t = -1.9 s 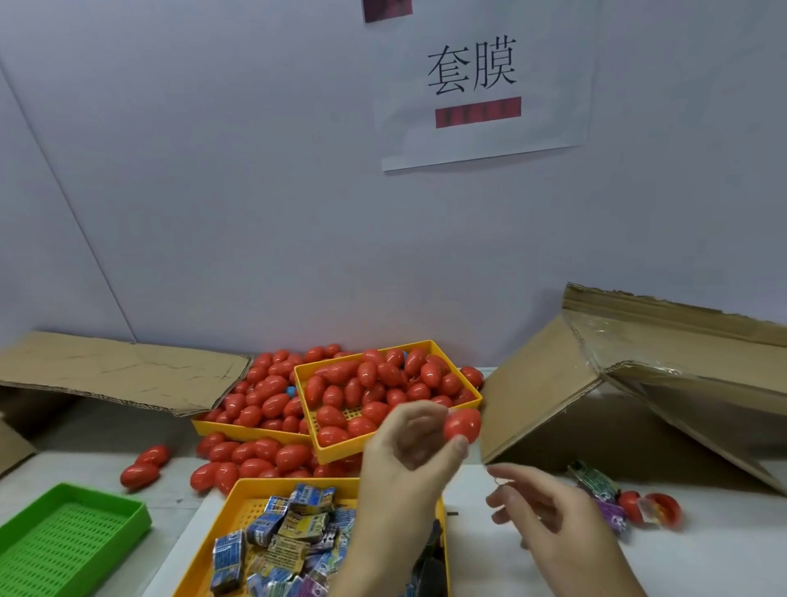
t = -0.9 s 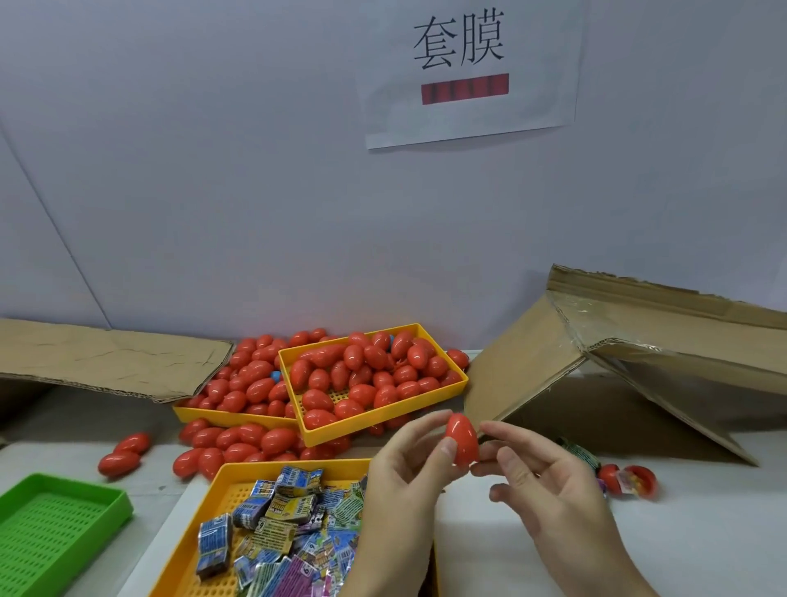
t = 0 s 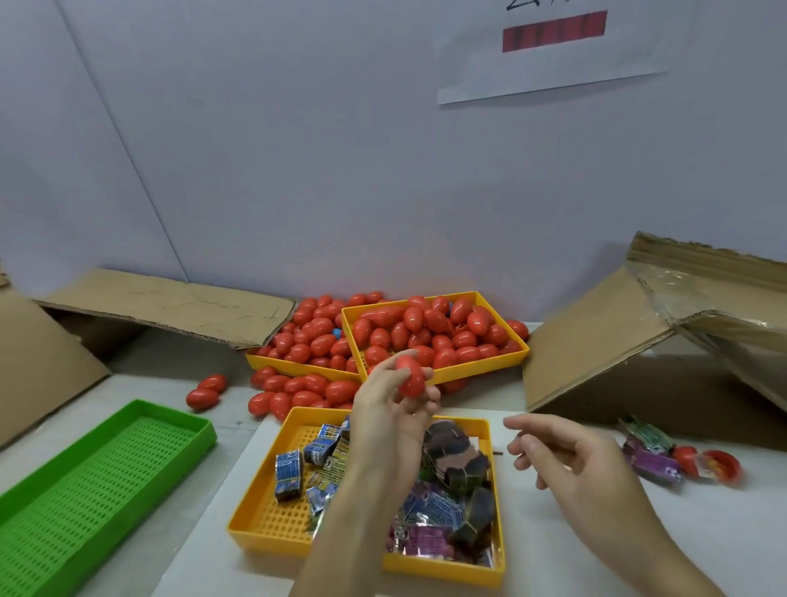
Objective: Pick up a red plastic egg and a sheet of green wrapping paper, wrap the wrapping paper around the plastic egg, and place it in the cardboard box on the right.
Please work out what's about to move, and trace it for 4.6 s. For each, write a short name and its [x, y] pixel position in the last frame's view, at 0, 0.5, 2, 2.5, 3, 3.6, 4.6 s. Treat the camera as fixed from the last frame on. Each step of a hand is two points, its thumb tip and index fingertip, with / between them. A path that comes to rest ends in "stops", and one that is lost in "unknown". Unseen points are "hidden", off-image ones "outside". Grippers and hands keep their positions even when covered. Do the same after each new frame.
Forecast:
red plastic egg: [409, 377] [356, 384] [365, 384] [447, 415] [494, 437] [475, 423] [494, 433]
green printed wrapper sleeve: hidden hidden hidden [511, 415] [529, 427] [531, 423] [550, 436]
left hand: [412, 370]/[423, 355] [376, 382]/[381, 376] [386, 371]/[392, 379] [500, 393]/[495, 390] [566, 430]/[555, 451] [525, 401]/[532, 412] [560, 423]/[551, 445]
right hand: [524, 439]/[504, 424] [395, 444]/[399, 434] [400, 440]/[409, 453] [521, 400]/[510, 407] [562, 418]/[532, 412] [564, 418]/[534, 424] [544, 437]/[539, 440]

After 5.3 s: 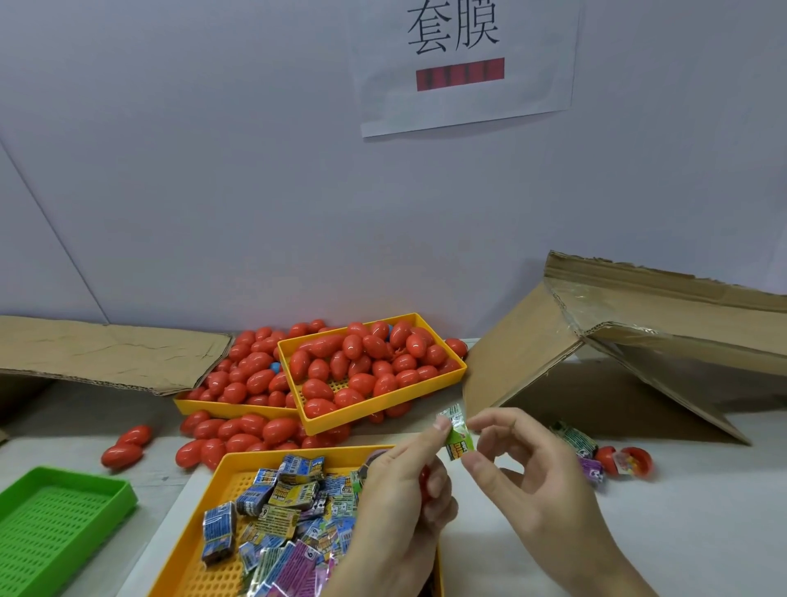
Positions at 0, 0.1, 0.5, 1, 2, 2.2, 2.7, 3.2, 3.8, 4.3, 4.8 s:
red plastic egg: [424, 482] [425, 483] [424, 464] [424, 461] [423, 455] [437, 444] [460, 425] [466, 428] [471, 433] stops
green printed wrapper sleeve: [456, 432] [459, 436] [466, 429] [478, 435] [498, 428] [504, 424] [505, 423] [513, 425] [506, 431] [507, 426] [500, 429]
left hand: [461, 425]/[446, 467] [463, 424]/[452, 461] [474, 429]/[474, 465] [454, 434]/[473, 439] [477, 434]/[474, 422] [455, 449]/[451, 426] [469, 433]/[462, 407] [470, 434]/[460, 406] [482, 461]/[463, 416] [482, 454]/[470, 416] [492, 452]/[470, 418]
right hand: [463, 464]/[462, 430] [465, 464]/[459, 436] [474, 450]/[467, 446] [486, 447]/[476, 448] [508, 431]/[490, 419] [515, 430]/[501, 418] [520, 427]/[502, 408] [525, 421]/[507, 418] [516, 433]/[506, 429] [522, 429]/[505, 420] [515, 436]/[499, 423]

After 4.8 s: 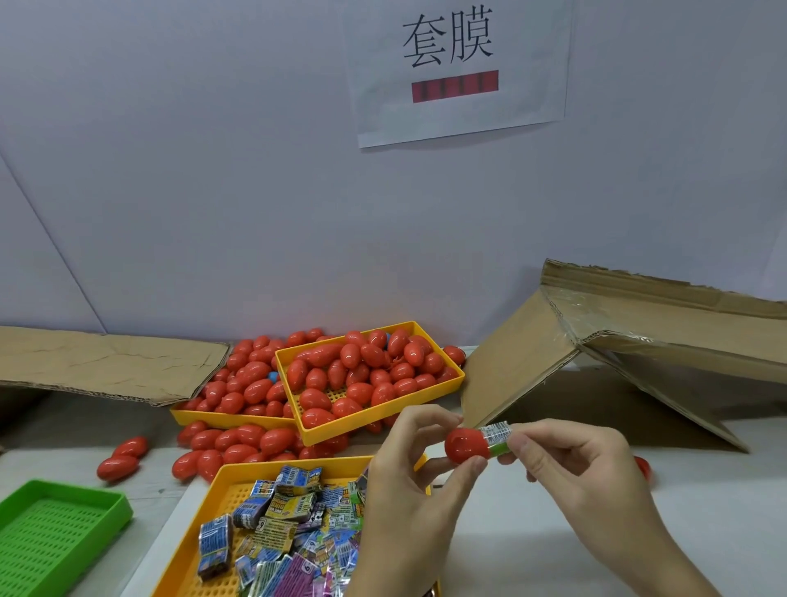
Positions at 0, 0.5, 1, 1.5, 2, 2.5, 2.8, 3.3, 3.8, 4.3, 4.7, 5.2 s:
green printed wrapper sleeve: [497, 439] [498, 442] [497, 445] [497, 450] [493, 449] [486, 436] [479, 430] [479, 430] [488, 428] stops
left hand: [489, 463]/[467, 428] [478, 467]/[456, 423] [477, 476]/[459, 422] [478, 475]/[467, 424] [483, 474]/[484, 422] [486, 459]/[474, 421] [480, 454]/[462, 413] [493, 467]/[460, 425] [487, 457]/[460, 427] [494, 465]/[470, 433] stops
right hand: [511, 446]/[496, 433] [512, 453]/[500, 436] [513, 456]/[500, 436] [513, 458]/[496, 445] [512, 459]/[494, 443] [505, 455]/[491, 430] [495, 453]/[482, 430] [486, 452]/[490, 404] [493, 448]/[496, 398] [504, 444]/[497, 416] [501, 447]/[493, 418] [495, 449]/[494, 407]

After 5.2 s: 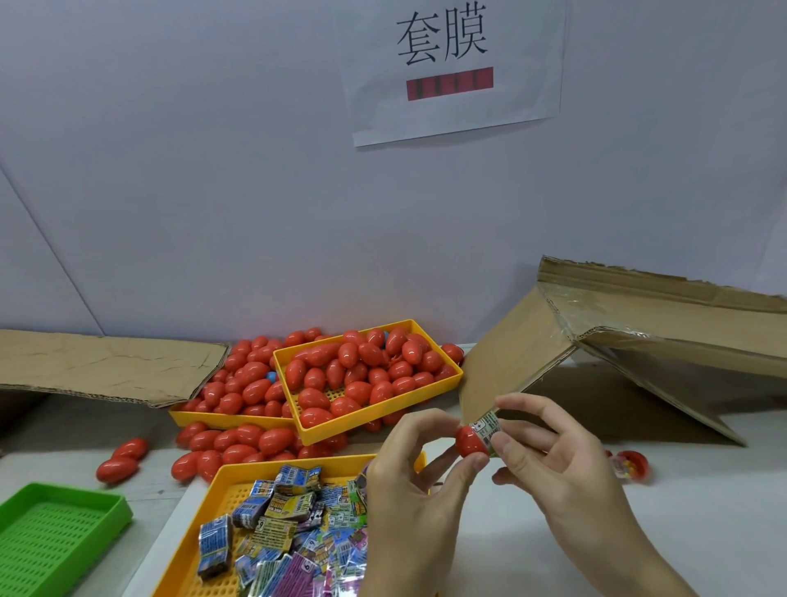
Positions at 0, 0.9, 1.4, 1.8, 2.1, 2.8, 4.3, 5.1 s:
red plastic egg: [476, 437] [480, 430] [477, 431] [464, 434] [457, 438] [450, 435] [457, 450] [457, 435]
green printed wrapper sleeve: [487, 431] [480, 427] [475, 430] [464, 438] [458, 435] [449, 433] [458, 448] [461, 437]
left hand: [492, 463]/[470, 430] [488, 447]/[476, 428] [470, 441]/[474, 420] [477, 430]/[475, 424] [458, 431]/[473, 436] [472, 439]/[469, 427] [486, 450]/[479, 432] [486, 460]/[467, 423]
right hand: [493, 446]/[492, 404] [486, 450]/[492, 397] [477, 466]/[474, 410] [464, 467]/[463, 438] [462, 471]/[462, 434] [464, 468]/[458, 443] [475, 474]/[469, 448] [483, 446]/[465, 426]

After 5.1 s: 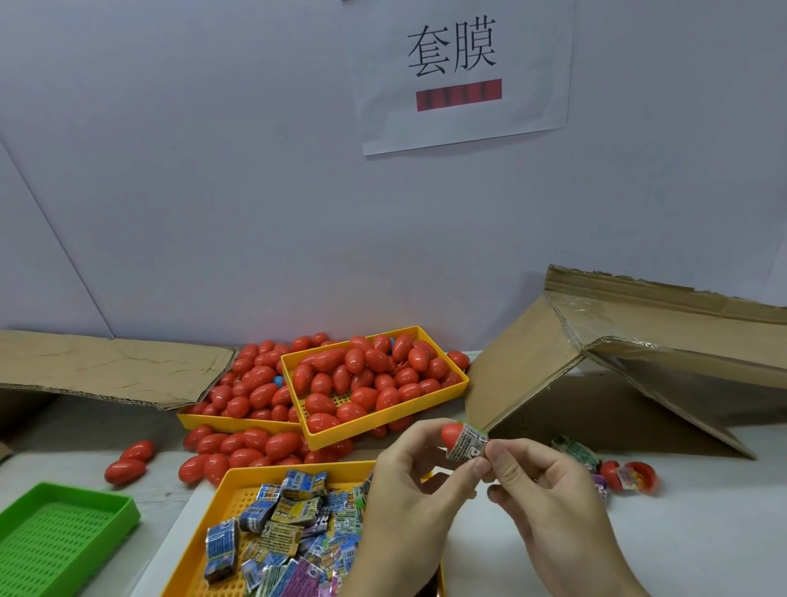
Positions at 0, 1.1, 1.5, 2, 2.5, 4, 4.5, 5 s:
red plastic egg: [465, 443] [460, 436] [486, 462] [482, 460] [470, 469] [477, 463] [487, 454] [478, 464]
green printed wrapper sleeve: [469, 444] [462, 436] [487, 462] [481, 461] [468, 472] [476, 465] [487, 454] [478, 464]
left hand: [494, 468]/[475, 431] [468, 429]/[471, 424] [486, 456]/[494, 443] [495, 451]/[489, 450] [499, 456]/[499, 461] [504, 455]/[494, 471] [476, 452]/[505, 470] [469, 449]/[514, 476]
right hand: [491, 454]/[473, 434] [457, 482]/[478, 437] [457, 497]/[476, 437] [464, 503]/[479, 445] [462, 512]/[470, 449] [468, 504]/[468, 445] [465, 506]/[478, 430] [459, 510]/[469, 426]

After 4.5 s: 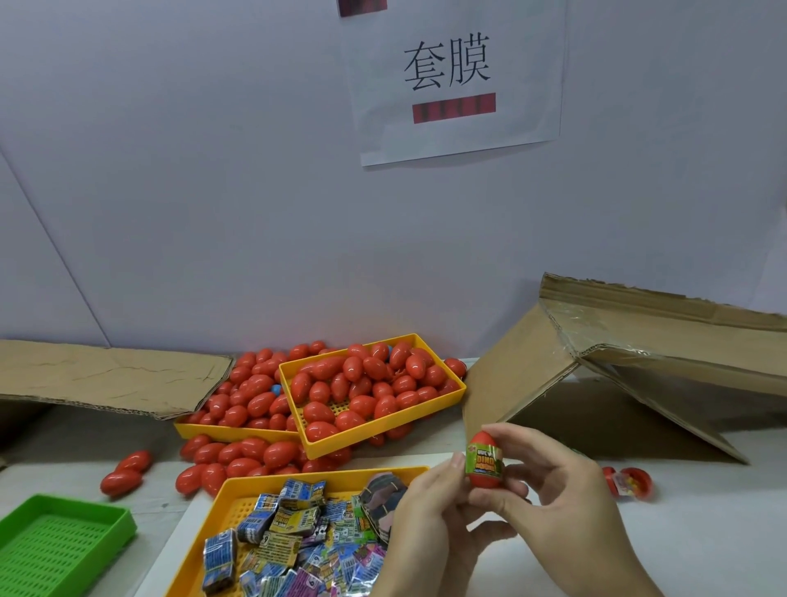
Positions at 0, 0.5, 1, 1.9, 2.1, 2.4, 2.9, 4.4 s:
red plastic egg: [484, 462] [476, 472] [473, 453] [456, 395] [535, 325] [639, 302] hidden hidden
green printed wrapper sleeve: [484, 462] [476, 472] [472, 458] [458, 388] [541, 318] [644, 299] hidden hidden
red plastic egg: hidden hidden hidden hidden hidden hidden [336, 387] [458, 465]
left hand: [474, 460]/[503, 477] [467, 457]/[512, 484] [502, 473]/[484, 460] [448, 377]/[451, 390] [537, 301]/[526, 324] [556, 309]/[559, 308] [352, 375]/[351, 386] [467, 476]/[463, 450]
right hand: [464, 514]/[475, 438] [457, 518]/[467, 434] [470, 494]/[468, 438] [491, 453]/[479, 439] [487, 456]/[475, 450] [492, 452]/[482, 447] [482, 486]/[462, 479] [476, 473]/[463, 449]

